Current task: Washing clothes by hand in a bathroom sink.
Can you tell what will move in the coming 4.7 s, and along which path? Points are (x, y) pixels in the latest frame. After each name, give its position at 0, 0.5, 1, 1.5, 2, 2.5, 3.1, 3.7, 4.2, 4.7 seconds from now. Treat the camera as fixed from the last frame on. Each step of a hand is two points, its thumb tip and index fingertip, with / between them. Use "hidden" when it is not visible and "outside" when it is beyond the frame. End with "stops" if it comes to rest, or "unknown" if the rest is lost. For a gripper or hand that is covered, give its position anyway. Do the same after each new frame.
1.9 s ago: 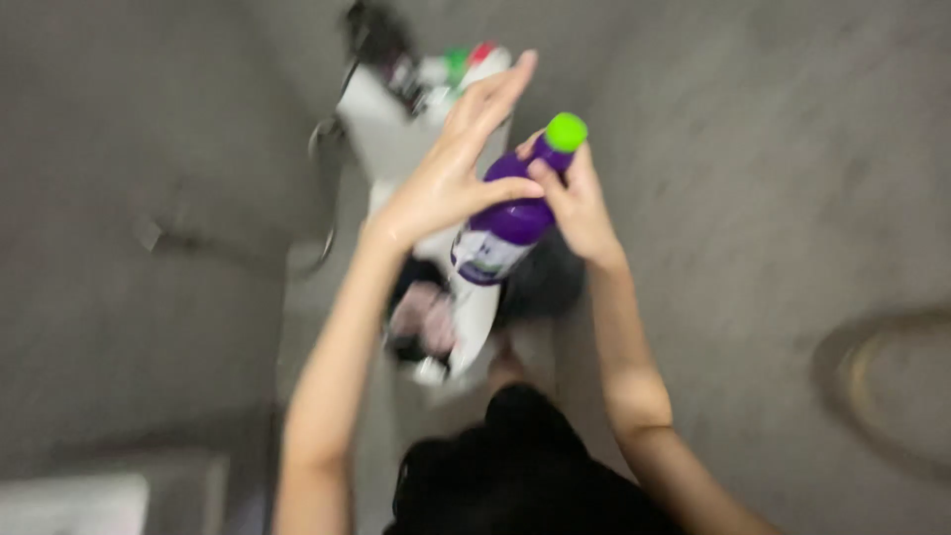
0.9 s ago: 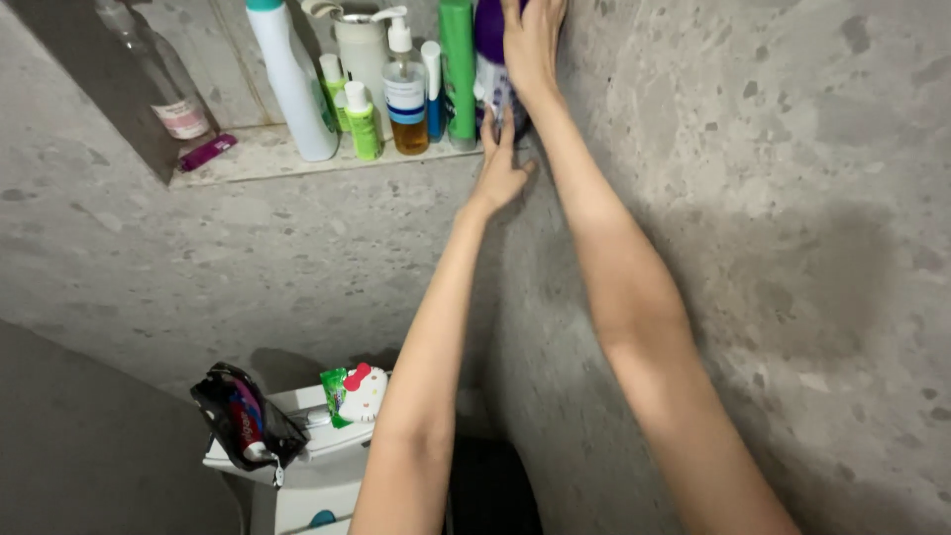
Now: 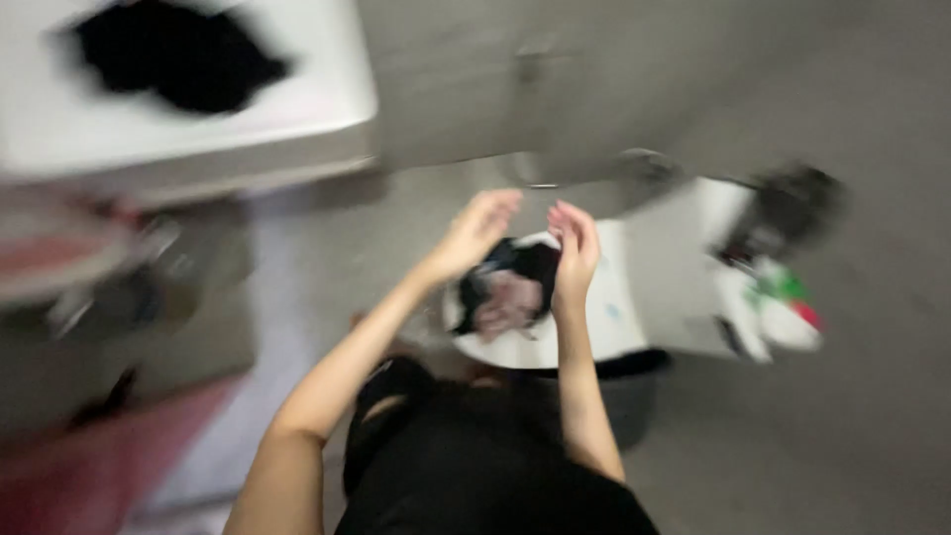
black garment: (175, 53) (175, 53) (198, 37) (173, 22) (144, 11) (201, 32) (180, 24) (186, 41) (172, 29) (228, 55)
left hand: (507, 232)/(516, 205) (117, 171)/(109, 142) (226, 100)/(194, 57) (215, 57)/(205, 59) (127, 8)/(94, 9) (272, 112)/(234, 71) (208, 60)/(205, 52) (253, 113)/(234, 66) (212, 19)/(217, 28) (325, 112)/(322, 73)
right hand: (569, 225)/(563, 212) (290, 106)/(288, 114) (306, 105)/(304, 99) (237, 49)/(225, 13) (221, 2)/outside (272, 90)/(239, 37) (231, 25)/(230, 5) (274, 89)/(260, 62) outside unknown

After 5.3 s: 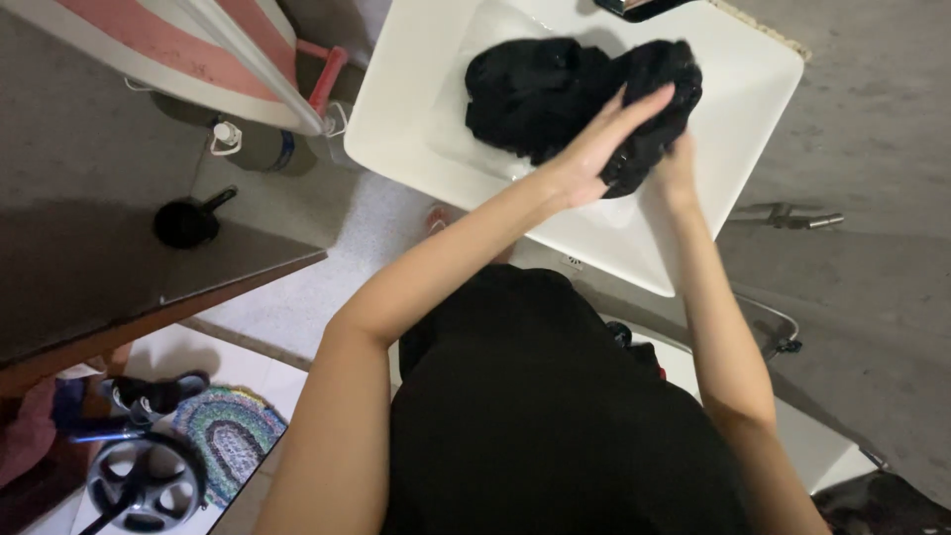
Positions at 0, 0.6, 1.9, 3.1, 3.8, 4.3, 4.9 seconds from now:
black garment: (580, 104) (600, 101) (561, 114) (595, 126) (583, 118) (568, 135) (572, 130)
left hand: (654, 93)/(663, 76) (494, 2)/outside (570, 82)/(571, 59) (605, 88)/(599, 70) (586, 72)/(582, 53) (595, 82)/(589, 55) (600, 48)/(589, 70)
right hand: (645, 135)/(663, 100) (735, 87)/(738, 88) (597, 96)/(610, 86) (680, 99)/(682, 93) (674, 78)/(678, 75) (623, 90)/(637, 78) (657, 55)/(649, 83)

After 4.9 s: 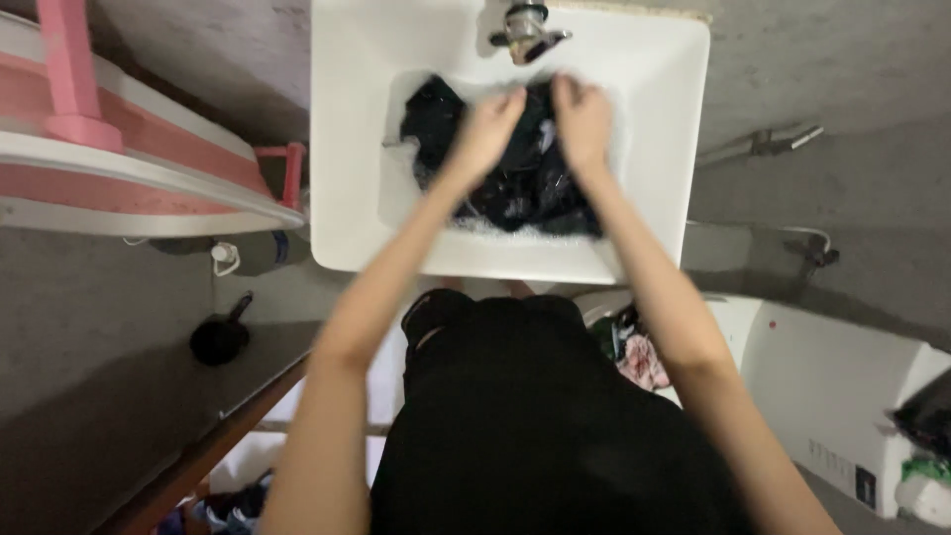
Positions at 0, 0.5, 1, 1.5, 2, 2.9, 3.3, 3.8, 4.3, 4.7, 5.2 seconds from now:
black garment: (517, 160) (510, 129) (521, 126) (510, 114) (511, 138) (493, 141) (501, 135) (498, 144) (497, 143) (510, 140) (504, 138)
left hand: (513, 82)/(512, 101) (511, 188)/(509, 157) (522, 182)/(521, 146) (498, 161)/(504, 133) (513, 101)/(521, 129) (549, 219)/(562, 194) (542, 98)/(545, 107) (450, 100)/(452, 112) (471, 89)/(463, 71) (468, 109)/(461, 106) (511, 229)/(509, 212)
right hand: (567, 70)/(571, 93) (547, 205)/(548, 161) (569, 166)/(578, 143) (578, 159)/(579, 132) (547, 101)/(539, 115) (577, 116)/(582, 132) (551, 117)/(549, 138) (557, 73)/(570, 86) (517, 92)/(519, 102) (595, 104)/(604, 133) (536, 225)/(556, 223)

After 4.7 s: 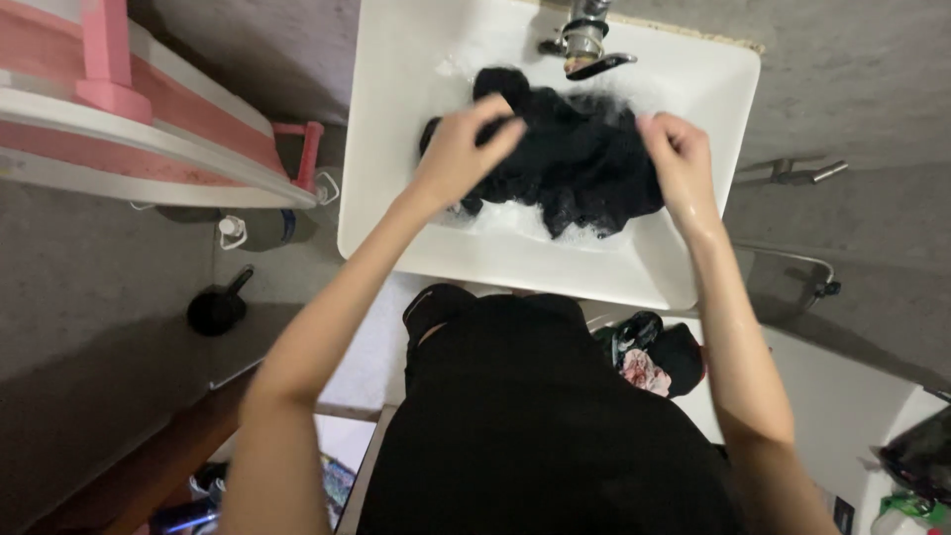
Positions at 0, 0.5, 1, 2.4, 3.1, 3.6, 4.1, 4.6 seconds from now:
black garment: (550, 155) (538, 148) (538, 129) (525, 143) (541, 149) (544, 150) (554, 136) (547, 140)
left hand: (514, 121)/(506, 116) (536, 241)/(535, 222) (550, 211)/(543, 187) (587, 234)/(590, 147) (503, 138)/(463, 121) (504, 105)/(504, 106) (451, 82)/(442, 51) (553, 212)/(552, 162)
right hand: (639, 126)/(643, 156) (561, 238)/(580, 237) (571, 205)/(583, 192) (588, 148)/(608, 100) (600, 152)/(623, 143) (588, 149)/(579, 157) (722, 135)/(719, 111) (583, 210)/(585, 159)

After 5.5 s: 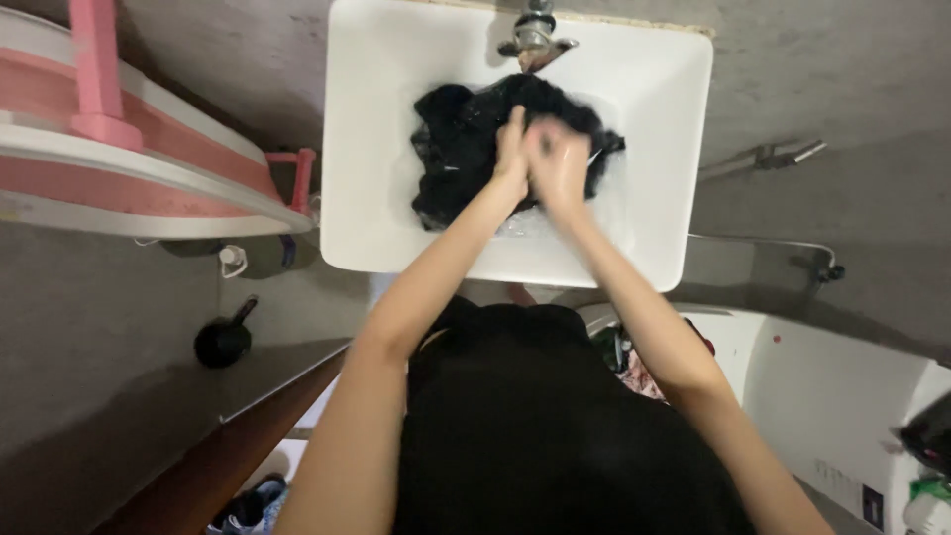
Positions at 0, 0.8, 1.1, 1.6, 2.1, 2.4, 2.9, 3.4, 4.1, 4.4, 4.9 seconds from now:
black garment: (496, 149) (500, 154) (503, 155) (516, 165) (507, 133) (501, 137) (531, 162) (534, 161) (530, 155) (527, 163) (497, 183)
left hand: (518, 109)/(533, 126) (552, 143)/(546, 161) (530, 112)/(548, 140) (551, 239)/(537, 230) (561, 152)/(557, 141) (532, 113)/(536, 123) (577, 168)/(561, 161) (572, 163)/(544, 164) (563, 138)/(547, 149) (556, 160)/(537, 164) (439, 251)/(424, 249)
right hand: (527, 135)/(530, 142) (568, 137)/(570, 154) (558, 141)/(555, 146) (571, 243)/(575, 232) (572, 153)/(573, 144) (550, 138)/(547, 145) (570, 237)/(573, 236) (613, 245)/(596, 234) (594, 211)/(586, 202) (572, 253)/(573, 245) (465, 286)/(459, 266)

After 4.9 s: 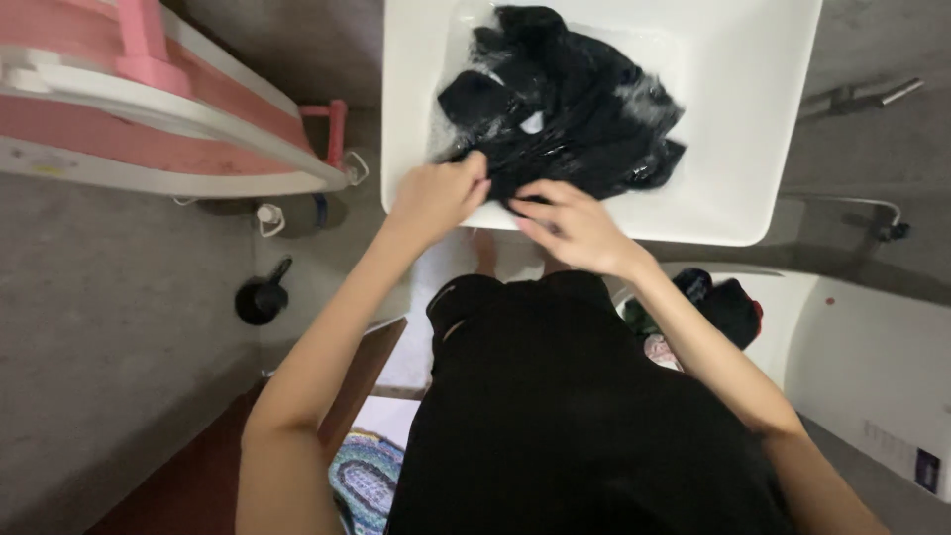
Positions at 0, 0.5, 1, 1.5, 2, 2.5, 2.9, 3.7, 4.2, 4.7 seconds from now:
black garment: (559, 110) (545, 85) (582, 89) (619, 103) (575, 110) (578, 107) (561, 82) (634, 63) (577, 63) (561, 76)
left hand: (491, 189)/(475, 188) (452, 80)/(459, 42) (488, 64)/(482, 45) (634, 56)/(631, 22) (610, 97)/(626, 26) (607, 88)/(601, 28) (557, 87)/(539, 21) (498, 49)/(483, 18) (520, 43)/outside (575, 129)/(541, 48)
right hand: (522, 226)/(513, 206) (465, 116)/(453, 89) (539, 92)/(547, 75) (745, 65)/(751, 46) (615, 90)/(643, 37) (621, 72)/(633, 35) (576, 108)/(593, 59) outside (711, 32)/outside (570, 114)/(578, 48)

